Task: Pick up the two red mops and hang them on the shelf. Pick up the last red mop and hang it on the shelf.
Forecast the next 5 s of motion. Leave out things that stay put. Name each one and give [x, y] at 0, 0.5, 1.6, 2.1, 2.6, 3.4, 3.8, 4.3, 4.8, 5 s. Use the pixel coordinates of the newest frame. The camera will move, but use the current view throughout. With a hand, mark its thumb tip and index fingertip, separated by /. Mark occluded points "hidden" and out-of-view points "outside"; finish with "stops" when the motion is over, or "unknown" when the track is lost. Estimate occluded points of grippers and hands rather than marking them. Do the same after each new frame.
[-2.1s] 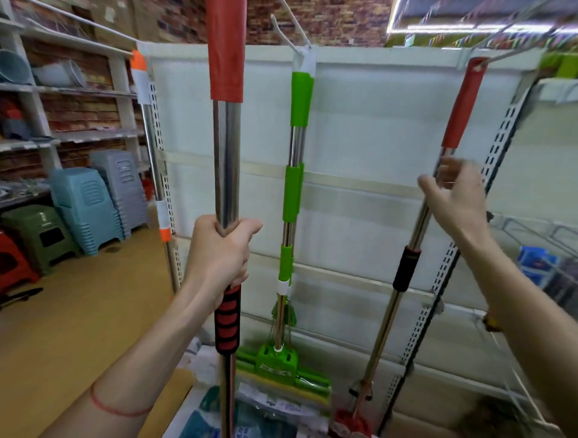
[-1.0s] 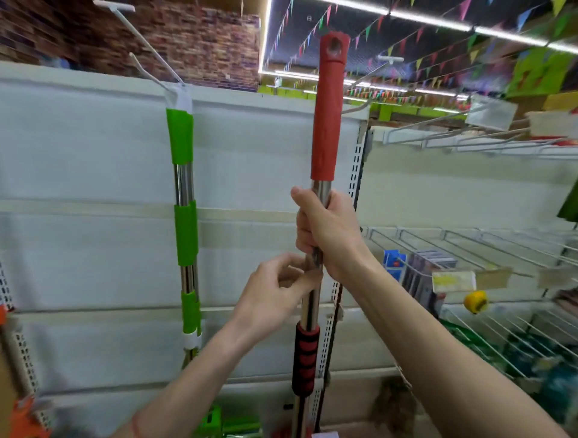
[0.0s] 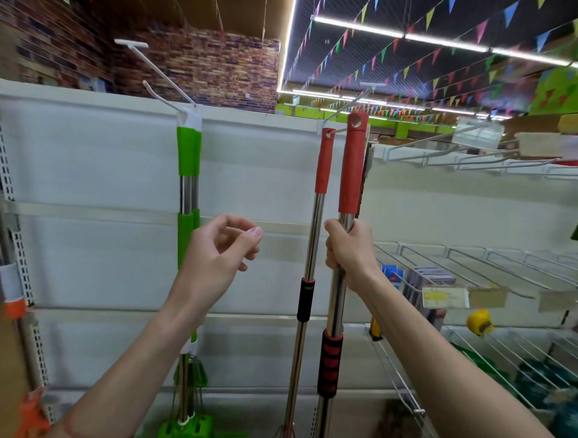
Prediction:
red-handled mop with red and black foam grip: [330, 364] [330, 358] [314, 312] [310, 298] [311, 300] [284, 315] stops
left hand: [255, 228]/[255, 231] [247, 231]/[246, 234] [224, 240]/[222, 243] [214, 244]/[214, 248] [212, 243]/[212, 248] outside outside unknown
right hand: [330, 229]/[338, 233] [330, 224]/[340, 227] [316, 213]/[318, 215] [312, 208]/[313, 210] [311, 211]/[314, 216] [103, 287]/[100, 278] outside unknown

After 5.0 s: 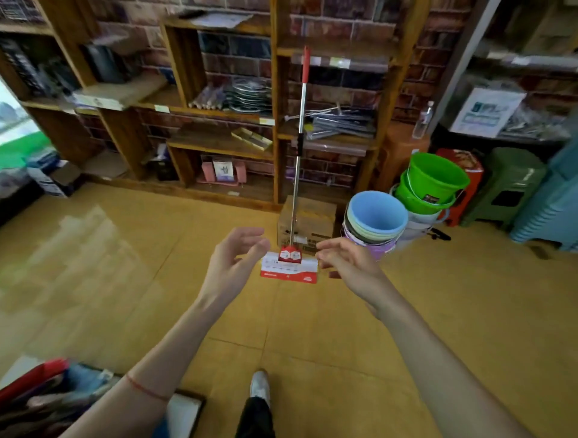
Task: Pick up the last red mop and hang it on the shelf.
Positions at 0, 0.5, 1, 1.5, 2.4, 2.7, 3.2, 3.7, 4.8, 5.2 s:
red-handled mop with red and black foam grip: [300, 147] [300, 147] [299, 146] [301, 159] [329, 163] [380, 231] outside hidden hidden hidden
left hand: [267, 239]/[265, 233] [260, 131]/[261, 135] [271, 90]/[271, 91] [274, 96]/[274, 98] [280, 75]/[286, 79] [360, 101]/[367, 105] unknown
right hand: [319, 252]/[315, 248] [301, 146]/[299, 147] [294, 102]/[296, 109] [296, 108]/[298, 108] [320, 84]/[325, 86] [396, 125]/[406, 129] unknown

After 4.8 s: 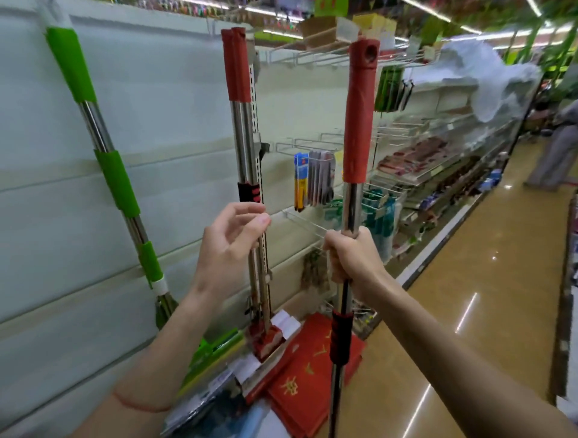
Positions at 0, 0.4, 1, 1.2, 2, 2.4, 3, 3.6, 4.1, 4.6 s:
red-handled mop with red and black foam grip: [341, 337] [347, 270] [342, 237] [338, 230] [315, 220] [314, 221] [304, 217] [277, 205] [271, 202] [273, 201]
left hand: [264, 217]/[267, 212] [286, 177]/[285, 175] [289, 160]/[284, 159] [283, 155]/[274, 156] [270, 158]/[256, 157] [261, 164]/[250, 163] [267, 160]/[254, 160] [247, 176]/[240, 175] [249, 181]/[243, 181] [249, 180]/[243, 179]
right hand: [323, 243]/[336, 248] [327, 208]/[340, 208] [306, 189]/[315, 189] [300, 184]/[313, 181] [279, 163]/[289, 159] [279, 165]/[288, 162] [273, 160]/[278, 156] [253, 150]/[253, 150] [247, 148]/[246, 149] [247, 149]/[249, 149]

